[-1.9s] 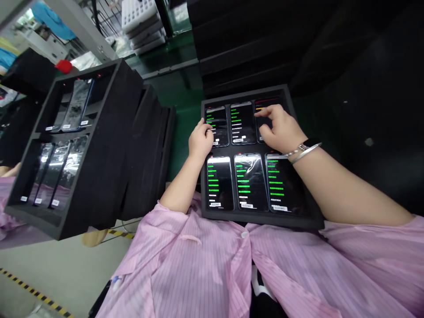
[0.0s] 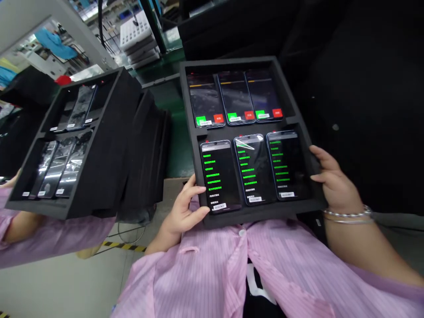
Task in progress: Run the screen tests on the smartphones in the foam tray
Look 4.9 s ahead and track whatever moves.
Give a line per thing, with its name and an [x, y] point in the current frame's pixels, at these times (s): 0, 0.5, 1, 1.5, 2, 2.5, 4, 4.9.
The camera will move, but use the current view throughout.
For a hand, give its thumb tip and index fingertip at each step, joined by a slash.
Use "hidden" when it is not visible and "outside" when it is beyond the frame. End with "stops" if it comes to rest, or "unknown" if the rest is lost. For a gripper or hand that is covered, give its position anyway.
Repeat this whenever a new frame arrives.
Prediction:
black foam tray with six lit smartphones: [246, 133] [240, 136] [238, 140] [238, 140] [238, 140] [238, 140] [252, 124] [241, 136]
left hand: [206, 210]/[204, 189] [201, 181]/[201, 170] [207, 155]/[202, 140] [211, 138]/[210, 134] [216, 123]/[214, 114] [207, 134]/[205, 122] [198, 179]/[196, 159] [210, 197]/[204, 166]
right hand: [307, 175]/[309, 149] [297, 166]/[298, 146] [286, 138]/[286, 114] [257, 130]/[249, 128] [265, 122]/[259, 116] [255, 127]/[249, 117] [345, 163]/[356, 118] [295, 172]/[294, 152]

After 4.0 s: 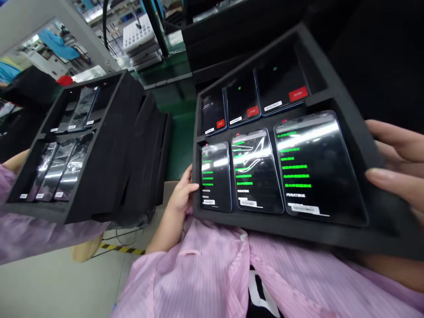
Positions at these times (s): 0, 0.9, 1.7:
black foam tray with six lit smartphones: [255, 129] [244, 141] [245, 134]
left hand: [199, 184]/[197, 163] [214, 204]/[208, 171] [193, 192]/[192, 182]
right hand: [351, 172]/[362, 127] [298, 179]/[297, 157] [310, 174]/[322, 154]

